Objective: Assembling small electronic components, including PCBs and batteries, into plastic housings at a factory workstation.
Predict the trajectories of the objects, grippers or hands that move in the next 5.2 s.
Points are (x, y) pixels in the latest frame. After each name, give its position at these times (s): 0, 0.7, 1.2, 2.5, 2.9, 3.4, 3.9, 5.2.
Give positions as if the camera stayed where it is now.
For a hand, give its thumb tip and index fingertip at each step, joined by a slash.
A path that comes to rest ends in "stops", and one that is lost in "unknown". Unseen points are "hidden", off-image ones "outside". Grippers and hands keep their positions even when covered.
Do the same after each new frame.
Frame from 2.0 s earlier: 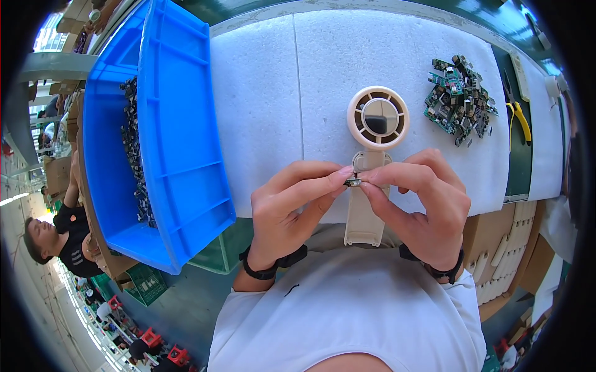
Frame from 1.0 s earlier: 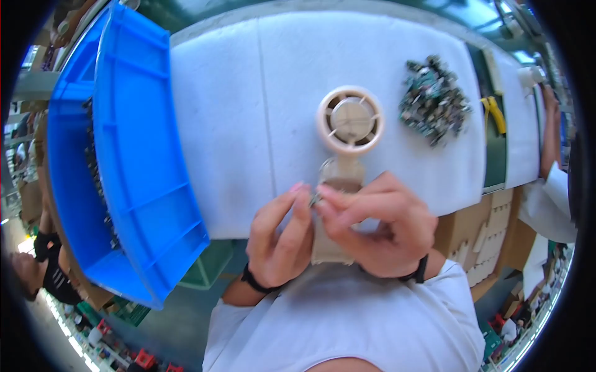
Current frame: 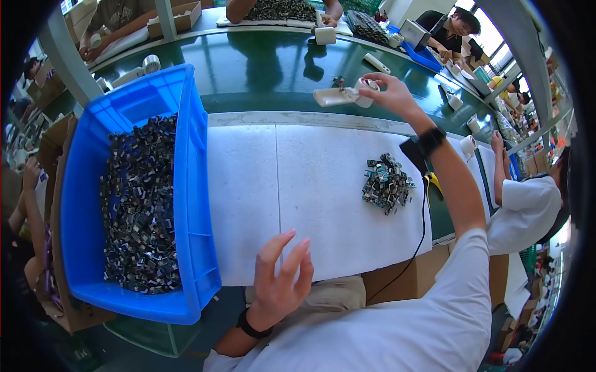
cream handheld fan with empty handle: (348, 95) (369, 78) stops
small wired green circuit board: (339, 83) (364, 64) stops
small green circuit board: hidden (370, 167) (326, 222) (288, 237) (288, 233) (290, 224) (290, 226) (301, 227)
left hand: (302, 255)/(302, 241) (296, 260)/(301, 247) (312, 242)/(307, 221) (274, 246)/(263, 230) (277, 236)/(268, 223) (284, 229)/(280, 221) (282, 230)/(278, 221) (293, 240)/(291, 222)
right hand: (360, 92)/(363, 82) (367, 172)/(363, 163) (342, 234)/(338, 224) (327, 238)/(306, 234) (328, 233)/(303, 229) (324, 230)/(298, 223) (319, 232)/(298, 232) (319, 221)/(298, 221)

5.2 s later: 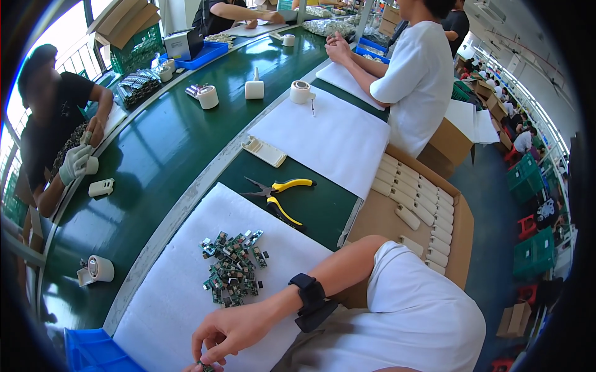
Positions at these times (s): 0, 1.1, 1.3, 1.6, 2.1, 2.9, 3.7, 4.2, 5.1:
small green circuit board: (207, 367) (208, 367) (208, 368) (208, 368) (208, 368) (221, 356) (212, 341) (211, 334) (208, 322)
cream handheld fan with purple batteries: (203, 95) (203, 95) (203, 95) (203, 95) (203, 95) (203, 95) (104, 258) outside outside
green circuit board with red and black wires: hidden hidden hidden hidden hidden hidden (117, 203) (191, 342) (193, 340)
left hand: outside/(200, 366) (212, 371)/(204, 365) (212, 371)/(203, 366) (211, 371)/(200, 365) (211, 371)/(202, 366) (224, 361)/(206, 350) (221, 347)/(205, 339) (209, 369)/(188, 354) (215, 358)/(190, 353)
right hand: (207, 361)/(203, 362) (210, 363)/(204, 361) (210, 364)/(204, 362) (211, 363)/(205, 362) (211, 364)/(206, 362) (179, 143)/(190, 127) (161, 219)/(140, 192) (208, 306)/(173, 322) (223, 316)/(202, 316)

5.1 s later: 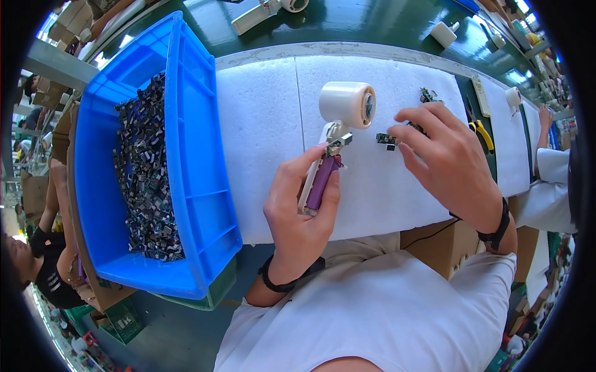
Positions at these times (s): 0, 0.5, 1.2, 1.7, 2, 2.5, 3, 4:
cream handheld fan with purple batteries: (335, 139) (346, 147) (347, 156) (350, 161) (355, 160) (353, 162) (351, 163) (348, 164)
green circuit board with red and black wires: (340, 142) (361, 146) (376, 164) (375, 165) (379, 159) (371, 162) (375, 174) (354, 174)
left hand: (332, 178)/(317, 149) (338, 183)/(332, 161) (327, 188)/(337, 171) (328, 186)/(326, 173) (334, 192)/(336, 173) (335, 190)/(340, 177) (327, 191)/(329, 179) (333, 192)/(337, 177)
right hand: (402, 151)/(395, 131) (367, 183)/(362, 164) (382, 180)/(384, 144) (386, 180)/(388, 147) (390, 175)/(391, 146) (380, 186)/(382, 151) (370, 194)/(370, 158) (337, 178)/(336, 153)

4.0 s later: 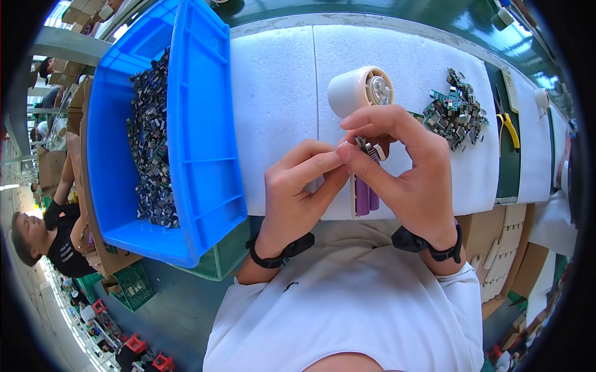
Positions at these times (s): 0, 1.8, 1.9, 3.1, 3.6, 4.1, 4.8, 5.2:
cream handheld fan with purple batteries: (362, 138) (373, 135) (373, 135) (356, 139) (357, 138) (371, 134) (380, 131) (381, 132)
green circuit board with red and black wires: (370, 150) (390, 133) (391, 132) (387, 135) (388, 135) (394, 135) (388, 131) (384, 137)
left hand: (347, 168)/(351, 152) (370, 167)/(370, 152) (369, 168)/(371, 153) (337, 170)/(346, 157) (339, 169)/(346, 157) (365, 156)/(360, 147) (378, 154)/(373, 145) (378, 155)/(373, 144)
right hand: (350, 152)/(351, 124) (399, 152)/(395, 130) (400, 152)/(397, 129) (400, 156)/(396, 129) (402, 156)/(400, 127) (405, 151)/(403, 120) (402, 149)/(405, 125) (399, 154)/(399, 135)

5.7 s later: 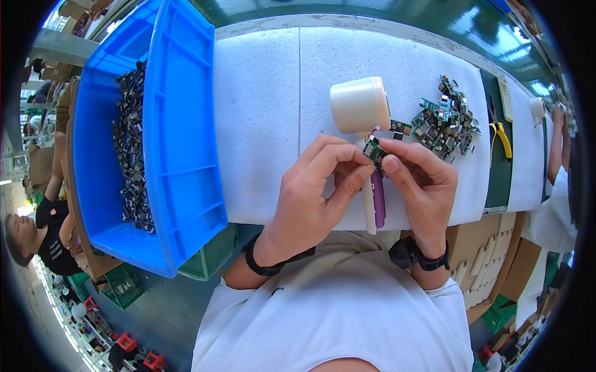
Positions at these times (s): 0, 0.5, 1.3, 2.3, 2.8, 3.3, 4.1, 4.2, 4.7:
left hand: (366, 171)/(361, 157) (366, 172)/(361, 160) (365, 171)/(364, 158) (356, 178)/(359, 165) (354, 188)/(354, 176) (354, 181)/(350, 172) (358, 178)/(357, 171) (360, 177)/(359, 170) (363, 177)/(362, 170)
right hand: (386, 162)/(385, 142) (390, 171)/(393, 155) (385, 174)/(389, 156) (390, 160)/(388, 144) (384, 161)/(376, 147) (385, 162)/(378, 149) stops

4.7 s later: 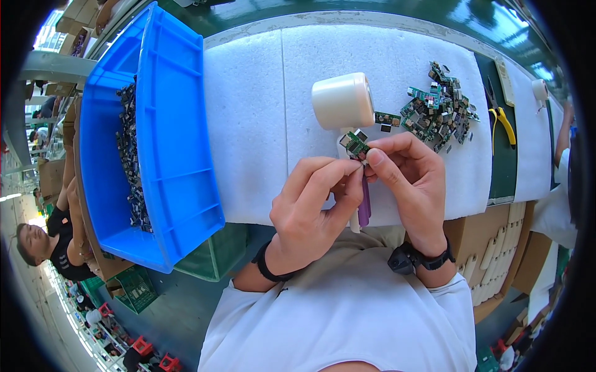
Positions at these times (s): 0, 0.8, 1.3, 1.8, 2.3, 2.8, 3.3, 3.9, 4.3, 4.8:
small green circuit board: (387, 120) (387, 120) (387, 120) (387, 120) (387, 120) (387, 120) (349, 69) (339, 86) (340, 99) (325, 95)
cream handheld fan with purple batteries: (351, 145) (356, 147) (342, 141) (293, 107) outside outside stops
green circuit board with red and black wires: (355, 143) (358, 142) (317, 151) (274, 114) outside outside outside stops
left hand: (353, 171)/(351, 165) (360, 181)/(349, 161) (347, 188)/(313, 136) (318, 162)/(275, 114) (354, 193)/(352, 181) (363, 199)/(369, 195) (368, 147)/(369, 98) (330, 108)/(322, 74) (328, 117)/(325, 79) (300, 101)/(315, 77)
right hand: (374, 158)/(370, 145) (378, 157)/(373, 145) (372, 203)/(379, 178) (354, 160)/(350, 181) outside (384, 128)/(389, 95) (365, 103)/(363, 69) (379, 105)/(372, 74) (375, 124)/(371, 77) (375, 123)/(369, 80)

